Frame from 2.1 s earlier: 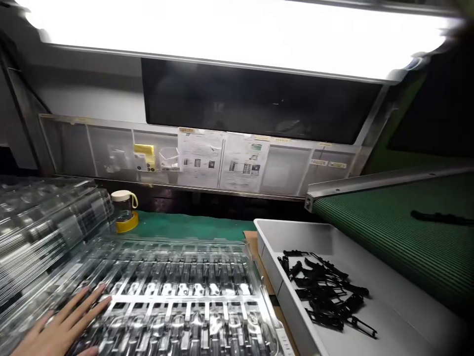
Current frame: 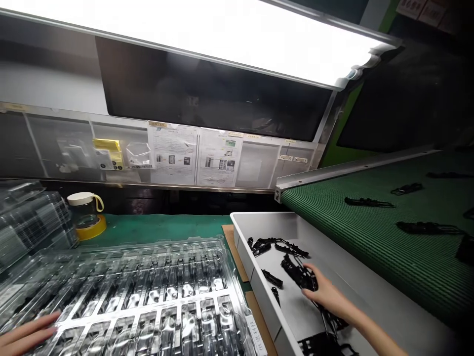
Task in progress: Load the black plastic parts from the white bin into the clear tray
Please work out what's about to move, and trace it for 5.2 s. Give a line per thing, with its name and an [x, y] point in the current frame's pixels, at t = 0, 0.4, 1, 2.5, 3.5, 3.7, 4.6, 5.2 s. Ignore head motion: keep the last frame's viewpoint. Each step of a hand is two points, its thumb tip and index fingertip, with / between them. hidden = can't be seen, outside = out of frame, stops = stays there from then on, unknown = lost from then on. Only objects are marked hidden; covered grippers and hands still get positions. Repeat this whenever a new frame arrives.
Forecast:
bunch of black plastic parts: [300, 276] [264, 263] [132, 331] [130, 345] outside outside outside outside
right hand: [307, 286]/[304, 264] [277, 265]/[253, 248] [146, 320]/[136, 302] [159, 315]/[165, 311] outside/[123, 329] outside/[116, 331] [149, 336]/[150, 342] [133, 346]/[132, 340]

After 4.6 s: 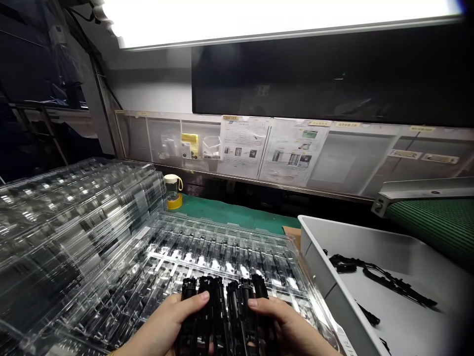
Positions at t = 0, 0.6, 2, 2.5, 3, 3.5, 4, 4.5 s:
bunch of black plastic parts: [224, 316] [230, 313] [242, 328] [244, 301] [246, 282] [256, 261] [250, 264] [248, 263]
left hand: [214, 288]/[207, 306] [221, 303]/[220, 302] unknown
right hand: [248, 300]/[250, 305] [248, 301]/[238, 296] [251, 325]/[243, 305] unknown

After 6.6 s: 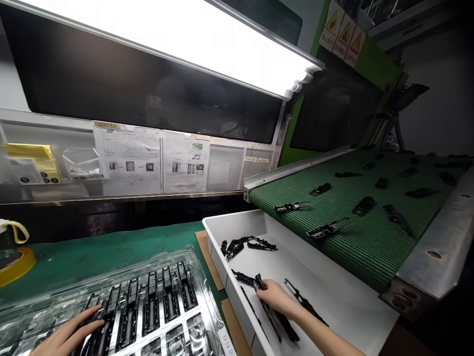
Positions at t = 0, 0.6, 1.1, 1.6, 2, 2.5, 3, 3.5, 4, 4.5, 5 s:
bunch of black plastic parts: [273, 305] [265, 296] [272, 279] [176, 327] outside outside outside outside outside outside [39, 323]
right hand: [257, 292]/[259, 294] [255, 285]/[257, 284] [259, 272]/[256, 274] outside outside outside outside outside outside outside outside

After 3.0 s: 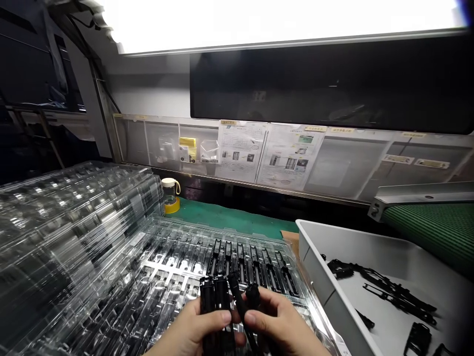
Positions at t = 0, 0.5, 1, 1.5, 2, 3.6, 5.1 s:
bunch of black plastic parts: [228, 312] [226, 314] [231, 314] [222, 308] [187, 242] [185, 253] [185, 253]
bunch of black plastic parts: hidden hidden hidden hidden hidden [433, 355] [380, 287]
left hand: [231, 310]/[233, 299] [230, 325]/[228, 296] unknown
right hand: [245, 317]/[239, 303] [241, 294]/[236, 308] [239, 319]/[237, 325] [225, 300]/[224, 302] [193, 252]/[182, 251] outside/[422, 328] [382, 294]/[374, 273]

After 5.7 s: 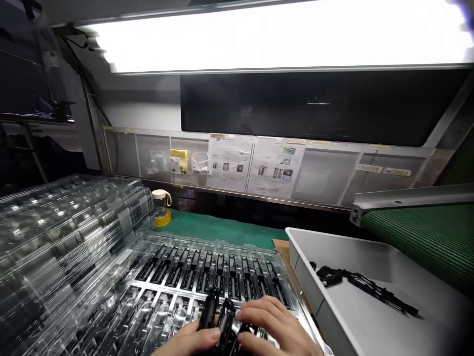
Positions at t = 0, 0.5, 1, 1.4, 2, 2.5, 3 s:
bunch of black plastic parts: [224, 321] [223, 318] [222, 328] [220, 328] [221, 333] [213, 342] outside
right hand: [252, 346]/[245, 340] [224, 316]/[225, 314] [236, 307]/[239, 314] [223, 321]/[216, 304] [227, 318]/[222, 308] [221, 318]/[215, 316] unknown

